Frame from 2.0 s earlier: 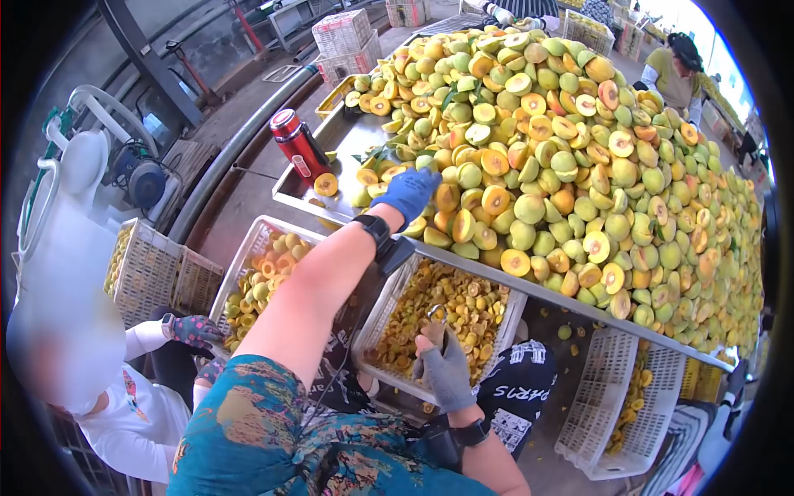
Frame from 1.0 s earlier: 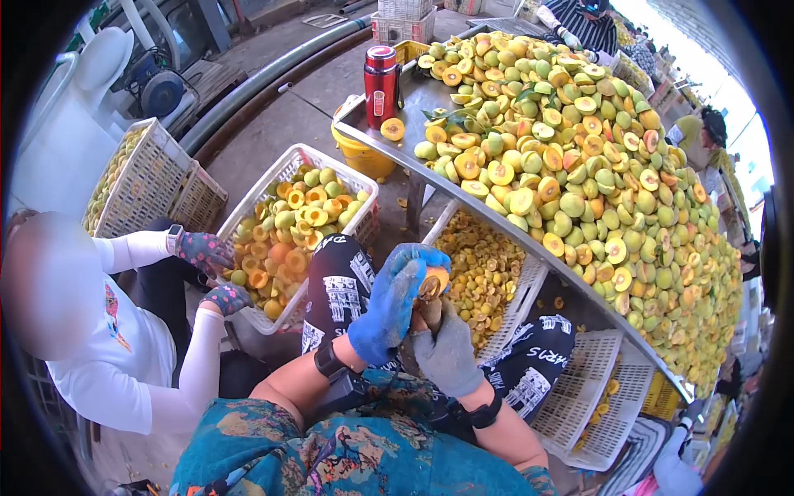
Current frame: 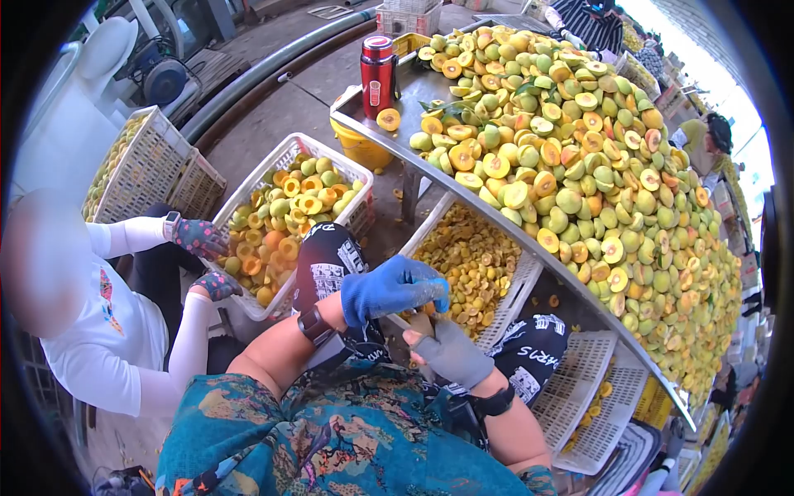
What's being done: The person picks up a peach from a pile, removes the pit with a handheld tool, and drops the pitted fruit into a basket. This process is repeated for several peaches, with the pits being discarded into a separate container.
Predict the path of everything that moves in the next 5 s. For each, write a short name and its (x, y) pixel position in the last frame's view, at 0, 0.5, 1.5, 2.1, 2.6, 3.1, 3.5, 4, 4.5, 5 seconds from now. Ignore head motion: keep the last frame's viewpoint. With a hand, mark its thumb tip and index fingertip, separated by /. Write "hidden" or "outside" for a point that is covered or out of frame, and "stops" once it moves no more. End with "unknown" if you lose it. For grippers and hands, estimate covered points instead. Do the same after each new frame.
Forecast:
wooden-handled pitting tool: (422, 325) (459, 332) (446, 280) (470, 278) (465, 279) (474, 275) (445, 278) (431, 294) (436, 303) (431, 312)
orange peach half: (429, 304) (434, 263) (420, 274) hidden hidden hidden hidden hidden hidden hidden
orange peach half: (463, 157) (463, 157) (463, 157) (463, 157) (464, 131) (474, 180) (435, 247) (425, 266) (440, 274) (438, 283)
left hand: (441, 278)/(434, 304) (435, 248)/(443, 254) (420, 250)/(416, 250) (278, 209)/(268, 200) (470, 156)/(471, 140) (481, 173)/(471, 151) (433, 243)/(436, 220) (410, 266)/(437, 246) (424, 257)/(447, 255) (433, 255)/(451, 270)
right hand: (408, 334)/(416, 335) (482, 314)/(431, 352) (433, 292)/(447, 281) (464, 280)/(474, 277) (461, 284)/(470, 287) (459, 279)/(473, 272) (429, 289)/(445, 280) (413, 302)/(430, 291) (421, 316)/(428, 302) (413, 325)/(416, 320)

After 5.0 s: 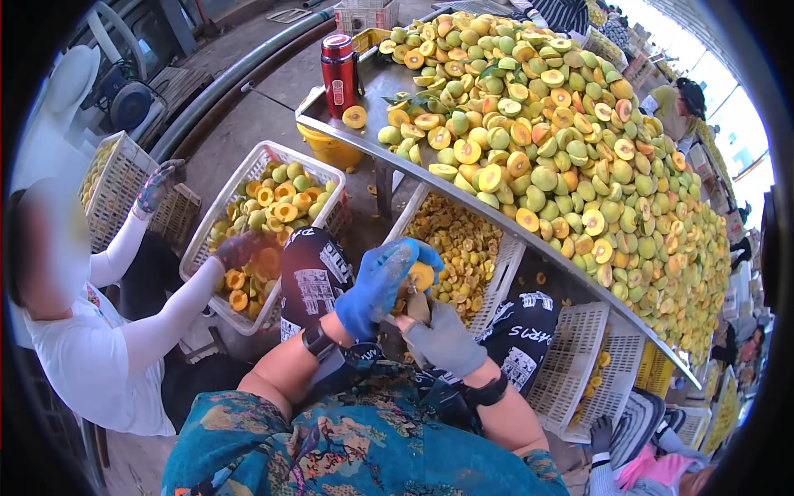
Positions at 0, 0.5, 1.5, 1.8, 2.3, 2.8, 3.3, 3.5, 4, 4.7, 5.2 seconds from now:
wooden-handled pitting tool: (417, 305) (420, 309) (468, 272) (449, 265) (431, 272) (439, 269) (443, 269) (447, 265) (442, 275) (421, 297) (425, 316)
orange peach half: (421, 275) (423, 285) (426, 245) (421, 258) (407, 282) hidden hidden hidden hidden hidden hidden
yellow peach half: hidden hidden hidden hidden hidden hidden hidden (441, 137) (433, 251) (416, 268) (426, 288)
left hand: (412, 248)/(432, 261) (430, 271)/(440, 279) (427, 246)/(423, 223) (417, 238)/(419, 231) (402, 251)/(402, 255) (328, 167)/(316, 155) (426, 136)/(411, 128) (446, 147)/(438, 130) (407, 210)/(442, 231) (380, 223)/(429, 253) (435, 241)/(446, 288)
right hand: (400, 321)/(403, 315) (405, 322)/(407, 330) (480, 257)/(455, 281) (455, 269)/(445, 276) (428, 277)/(440, 274) (440, 275)/(446, 277) (438, 272)/(446, 271) (439, 270)/(449, 265) (429, 288)/(449, 270) (407, 309)/(421, 300) (414, 331)/(416, 343)

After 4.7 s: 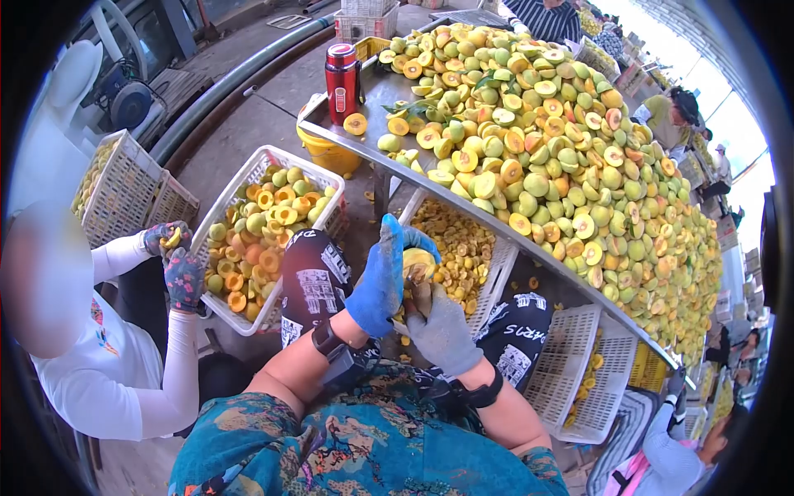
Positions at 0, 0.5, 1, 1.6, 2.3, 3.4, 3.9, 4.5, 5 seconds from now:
wooden-handled pitting tool: (422, 294) (426, 311) (427, 310) (450, 274) (443, 276) (430, 299) (444, 272) (441, 271) (429, 270)
yellow peach half: (418, 264) (428, 283) (423, 250) (427, 267) (424, 260) (410, 243) (424, 264) (400, 248) hidden
left hand: (386, 221)/(430, 251) (438, 238)/(447, 284) (405, 217)/(434, 235) (424, 251)/(432, 250) (421, 252)/(425, 233) (403, 228)/(412, 220) (416, 245)/(420, 241) (390, 240)/(393, 230) (353, 129)/(368, 115)
right hand: (408, 305)/(421, 297) (416, 325)/(418, 337) (418, 315)/(413, 301) (439, 281)/(439, 282) (431, 287)/(447, 275) (431, 304)/(418, 315) (437, 285)/(452, 265) (438, 284)/(447, 277) (423, 279)/(433, 269)

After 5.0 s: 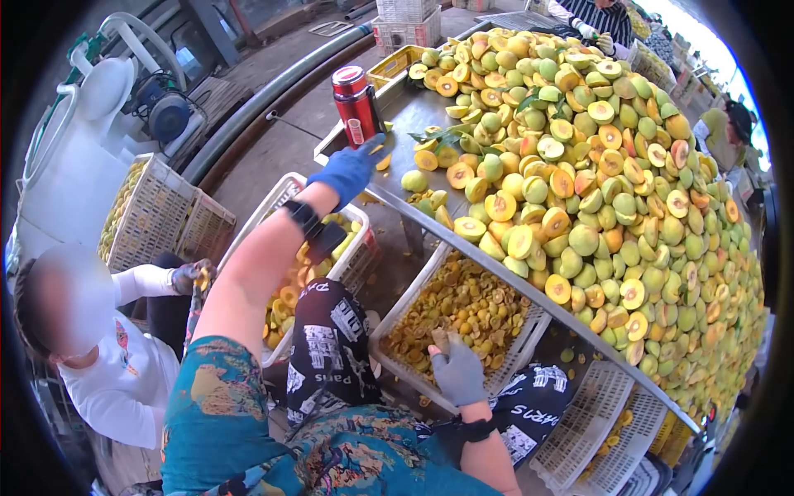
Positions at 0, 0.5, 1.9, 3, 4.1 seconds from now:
wooden-handled pitting tool: (440, 339) (434, 342) (396, 409) (414, 414) (454, 347)
golden peach half: (380, 159) (408, 161) (381, 400) (417, 397) (416, 355)
left hand: (366, 170)/(384, 152) (412, 175)/(412, 157) (350, 387)/(398, 364) (415, 361)/(444, 381) (416, 338)/(431, 334)
right hand: (432, 350)/(447, 337) (426, 350)/(441, 338) (372, 418)/(397, 403) (411, 421)/(400, 430) (435, 363)/(440, 350)

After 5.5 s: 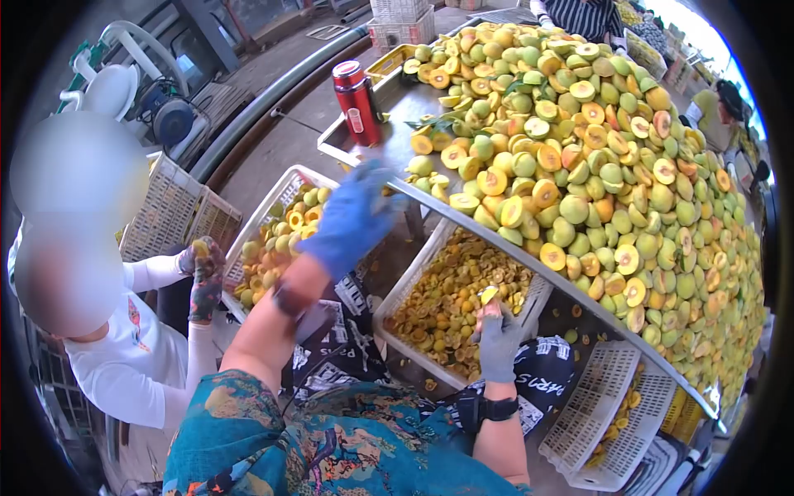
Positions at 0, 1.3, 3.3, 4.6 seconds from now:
wooden-handled pitting tool: (491, 310) (382, 326) (456, 353) (445, 315)
green-yellow peach half: (421, 165) (421, 165) (421, 165) (430, 275)
left hand: (395, 202)/(388, 176) (326, 265)/(355, 257) (357, 287)/(364, 266) (409, 239)/(445, 242)
right hand: (490, 303)/(480, 316) (365, 331)/(388, 317) (490, 327)/(441, 364) (429, 327)/(443, 310)

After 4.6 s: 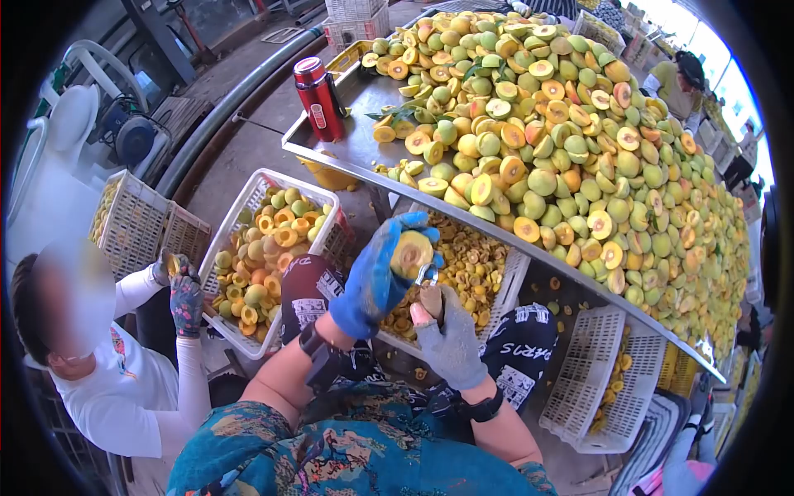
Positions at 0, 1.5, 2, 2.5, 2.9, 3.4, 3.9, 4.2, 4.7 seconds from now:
wooden-handled pitting tool: (431, 294) (404, 339) (470, 308) (469, 288) (450, 298) (405, 309) (408, 323) (409, 330) (415, 333)
green-yellow peach half: (411, 254) (396, 294) hidden hidden hidden hidden hidden hidden hidden
yellow-orange peach half: hidden hidden hidden hidden (428, 253) (397, 286) (399, 297) (407, 303) (415, 309)
left hand: (387, 221)/(421, 221) (391, 250)/(417, 278) (346, 193)/(347, 178) (445, 188)/(436, 169) (398, 219)/(438, 227) (371, 271)/(399, 261) (372, 283)/(405, 274) (391, 282)/(414, 283) (422, 280)/(423, 296)
right hand: (417, 308)/(428, 290) (390, 360)/(397, 347) (484, 285)/(457, 310) (463, 287)/(455, 293) (434, 308)/(450, 294) (389, 321)/(407, 309) (389, 336)/(402, 323) (393, 342)/(405, 327) (402, 346)/(409, 334)

